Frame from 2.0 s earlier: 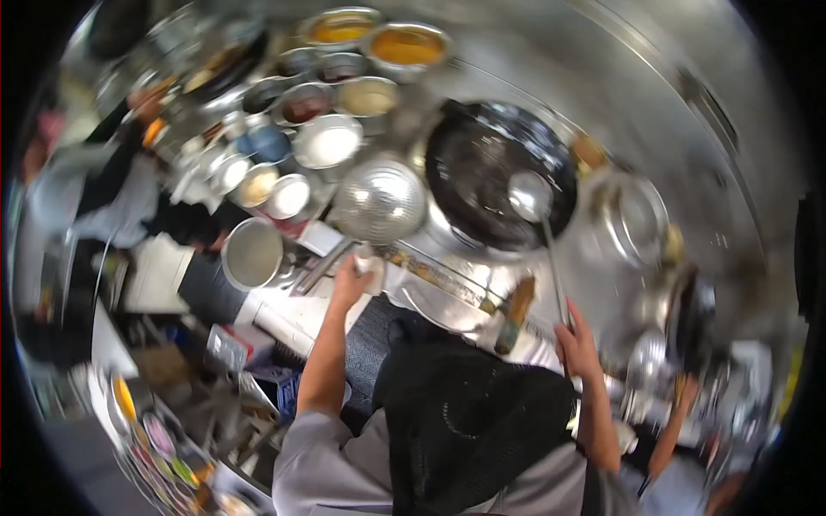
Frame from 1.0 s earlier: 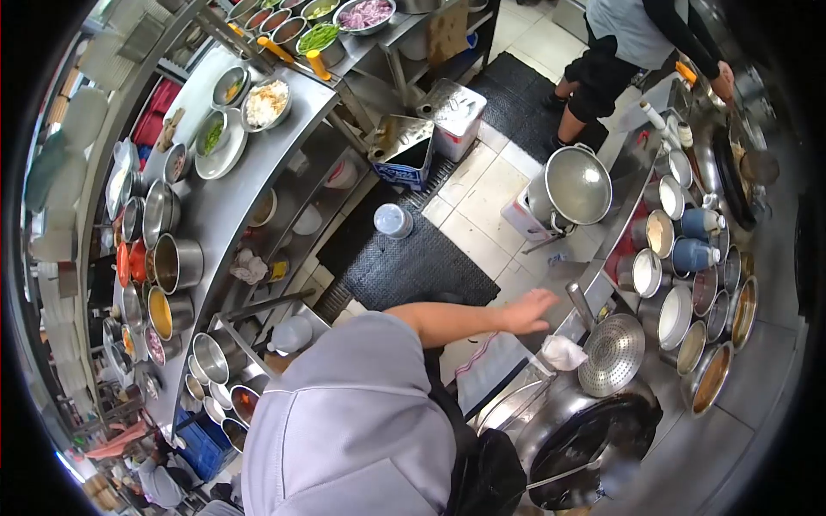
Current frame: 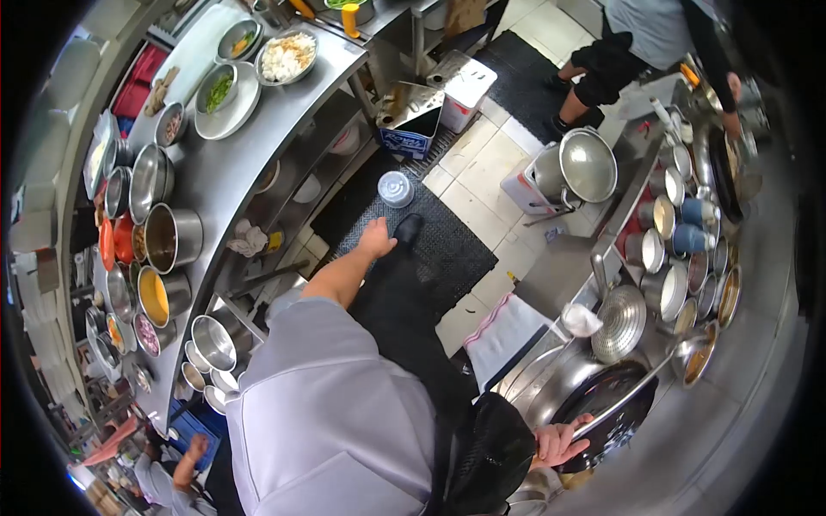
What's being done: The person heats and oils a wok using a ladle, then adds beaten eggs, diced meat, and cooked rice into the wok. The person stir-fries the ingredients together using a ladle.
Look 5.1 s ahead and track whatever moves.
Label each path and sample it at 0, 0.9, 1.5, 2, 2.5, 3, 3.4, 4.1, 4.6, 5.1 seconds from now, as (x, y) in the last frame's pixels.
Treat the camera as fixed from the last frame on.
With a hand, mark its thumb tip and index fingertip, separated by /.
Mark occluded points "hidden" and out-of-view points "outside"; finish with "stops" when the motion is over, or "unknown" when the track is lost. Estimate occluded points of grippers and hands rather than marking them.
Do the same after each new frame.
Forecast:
long-handled steel ladle: (629, 395) (506, 200) (493, 195) (477, 207) (465, 201) (470, 195) (436, 151) outside outside outside
plastic tub with blue lid: (396, 190) (398, 176) (381, 192) (369, 197) (321, 165) (313, 171) (313, 171) hidden hidden hidden
steel bowl for diced meat: (169, 125) (169, 125) (169, 125) (169, 125) (169, 125) (169, 125) (169, 125) (166, 119) (190, 102) (282, 69)
left hand: (395, 238)/(381, 215) (402, 192)/(388, 162) (395, 172)/(379, 173) (360, 202)/(347, 208) (314, 172)/(310, 180) (340, 233)/(336, 232) (214, 158)/(210, 159) (170, 127)/(174, 125) (182, 129)/(181, 120) (267, 88)/(267, 85)
right hand: (589, 438)/(591, 409) (504, 242)/(495, 237) (497, 234)/(490, 233) (485, 249)/(481, 248) (479, 247)/(476, 243) (486, 267)/(484, 255) (486, 266)/(478, 244) outside outside outside

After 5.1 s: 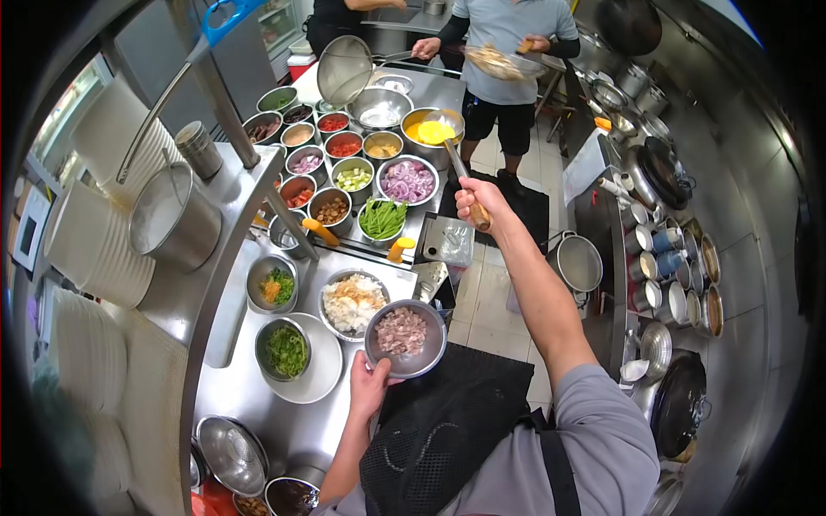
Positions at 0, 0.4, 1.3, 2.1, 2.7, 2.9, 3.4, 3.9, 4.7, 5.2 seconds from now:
long-handled steel ladle: (458, 168) (467, 159) (497, 177) (684, 432) (677, 436) (669, 443) (681, 423) (677, 427) (669, 460) (681, 455)
steel bowl for diced meat: (405, 338) (435, 316) (456, 273) (645, 345) (683, 364) (685, 354) (692, 353) (699, 352) (706, 400) (706, 396)
left hand: (387, 355)/(381, 351) (419, 332)/(412, 332) (445, 285)/(438, 284) (634, 344)/(631, 337) (672, 365)/(669, 358) (673, 353)/(671, 346) (678, 350)/(678, 344) (684, 347)/(683, 344) (694, 388)/(700, 388) (694, 386)/(697, 385)
right hand: (461, 176)/(463, 184) (473, 165)/(473, 172) (508, 186)/(510, 199) (677, 453)/(672, 449) (668, 445)/(667, 442) (654, 455)/(665, 453) (678, 441)/(671, 436) (668, 437)/(666, 438) (648, 491)/(661, 479) (660, 489)/(674, 477)

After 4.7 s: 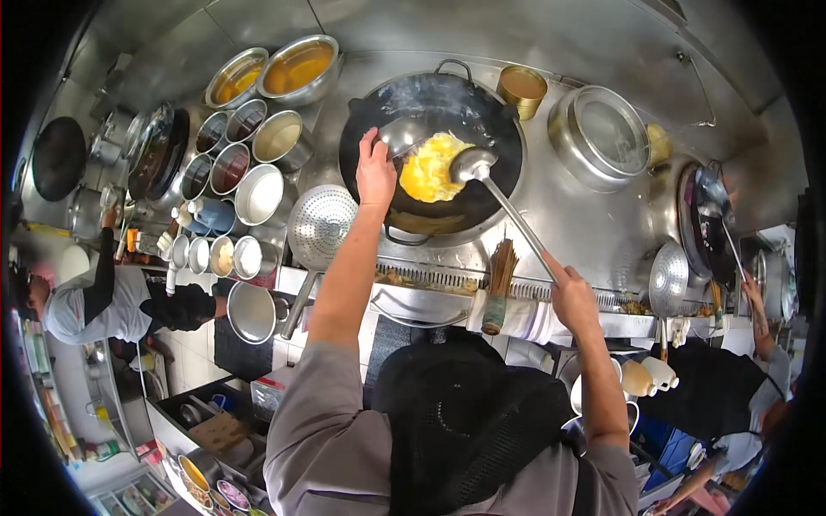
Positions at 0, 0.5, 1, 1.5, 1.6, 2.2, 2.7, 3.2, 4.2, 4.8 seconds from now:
long-handled steel ladle: (516, 219) (516, 197) (473, 202) (524, 206) (539, 205) (472, 218) (466, 228) (457, 232) (517, 238) (482, 224)
steel bowl for diced meat: (403, 139) (395, 141) (264, 337) outside outside outside hidden hidden hidden hidden
steel bowl for rice: outside outside outside outside outside outside outside (279, 429) (431, 120) (255, 271)
left hand: (382, 157)/(384, 142) (379, 157)/(374, 156) (281, 341)/(275, 334) outside outside outside outside/(333, 515) (300, 441)/(288, 436) (410, 128)/(413, 125) (266, 288)/(256, 283)
right hand: (559, 280)/(549, 248) (570, 258)/(558, 226) (490, 228)/(475, 203) (526, 249)/(513, 221) (522, 243)/(511, 216) (473, 241)/(476, 222) (471, 259)/(480, 234) (465, 258)/(470, 233) (556, 304)/(546, 270) (506, 265)/(499, 232)

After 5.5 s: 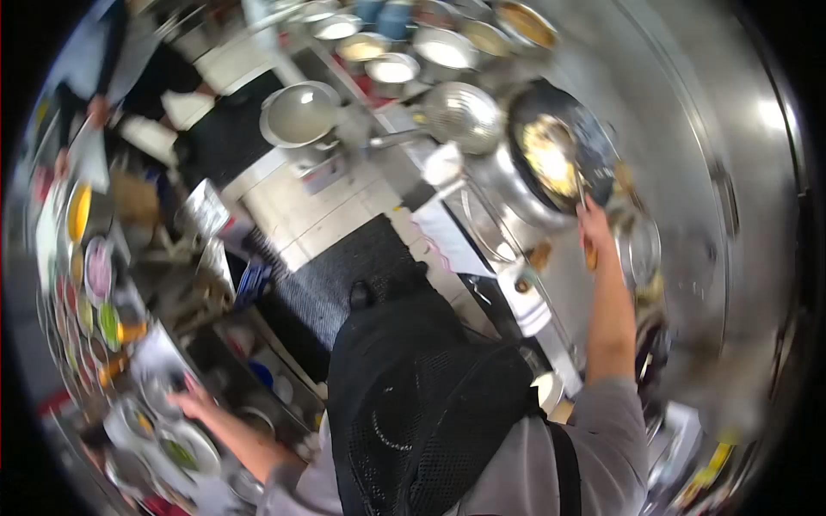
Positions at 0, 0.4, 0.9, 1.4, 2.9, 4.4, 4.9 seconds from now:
long-handled steel ladle: (582, 197) (590, 204) (566, 219) (594, 196) (594, 228) (585, 191) (570, 191)
white cloth: (443, 164) (443, 164) (443, 164) (455, 159) (525, 192) (525, 179) (523, 183)
left hand: (163, 392)/(184, 385) (269, 232)/(268, 232) (425, 172)/(421, 165) (458, 170)/(450, 145) (539, 179)/(542, 177) (538, 172)/(535, 173) (530, 177)/(526, 175)
right hand: (579, 203)/(585, 189) (592, 228)/(600, 209) (567, 256)/(577, 235) (587, 233)/(600, 209) (606, 283)/(606, 268) (579, 228)/(591, 211) (555, 229)/(569, 215)

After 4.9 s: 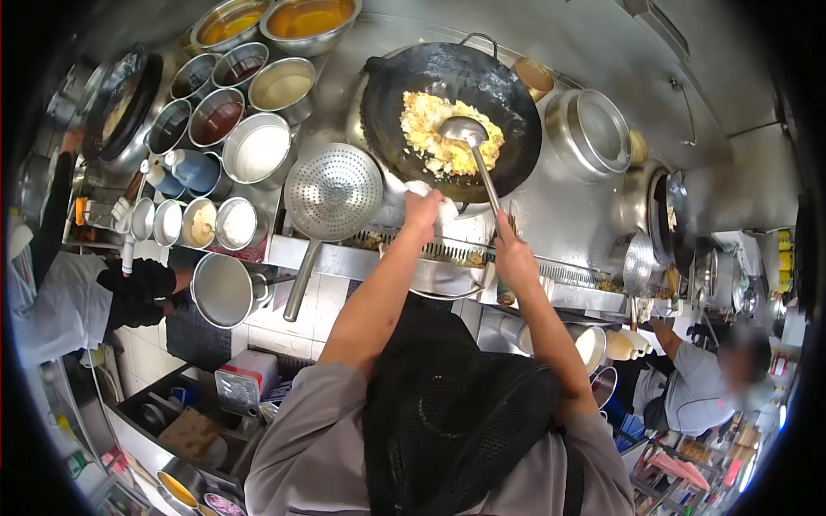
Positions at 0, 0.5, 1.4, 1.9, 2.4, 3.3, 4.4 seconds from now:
long-handled steel ladle: (488, 183) (487, 178) (484, 184) (496, 176) (480, 183) (508, 209) (538, 218)
white cloth: (436, 203) (432, 203) (359, 256) (356, 264) (356, 264) (356, 264) (359, 258)
perforated steel strainer: (333, 191) (333, 191) (333, 191) (332, 191) (327, 196) (398, 101) (331, 193)
left hand: (438, 193)/(434, 189) (424, 183)/(409, 186) (357, 262)/(341, 244) (322, 277)/(319, 277) (331, 299)/(326, 296) (372, 209)/(354, 187) (352, 262)/(341, 247)
right hand: (499, 240)/(504, 211) (497, 233)/(499, 201) (501, 224)/(502, 196) (503, 227)/(509, 194) (499, 225)/(502, 202) (529, 262)/(531, 235) (576, 261)/(571, 233)

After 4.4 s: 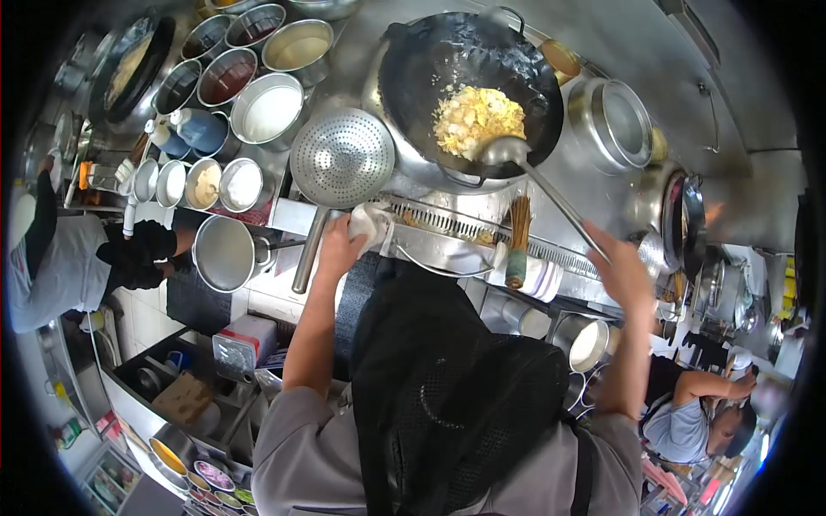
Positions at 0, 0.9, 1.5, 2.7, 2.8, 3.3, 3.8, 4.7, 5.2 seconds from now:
long-handled steel ladle: (558, 201) (504, 124) (490, 162) (509, 149) (514, 142) (496, 162) (506, 132) (551, 190) (522, 181)
white cloth: (366, 227) (447, 179) (450, 175) (445, 171) (445, 172) (441, 171) (445, 174) (456, 188) (461, 219)
black wok: (471, 97) (470, 96) (470, 99) (476, 99) (476, 99) (475, 97) (472, 99) (469, 104) (465, 120)
left hand: (359, 230)/(349, 215) (424, 161)/(444, 163) (457, 165)/(452, 163) (454, 164)/(448, 164) (451, 159)/(447, 159) (451, 157)/(450, 157) (451, 164)/(438, 164) (462, 162)/(463, 163) (465, 202)/(467, 197)
right hand: (592, 251)/(590, 222) (513, 156)/(516, 143) (512, 212)/(512, 189) (530, 206)/(534, 176) (522, 211)/(530, 184) (518, 210)/(519, 185) (516, 195)/(520, 168) (563, 243)/(570, 219) (554, 230)/(552, 205)

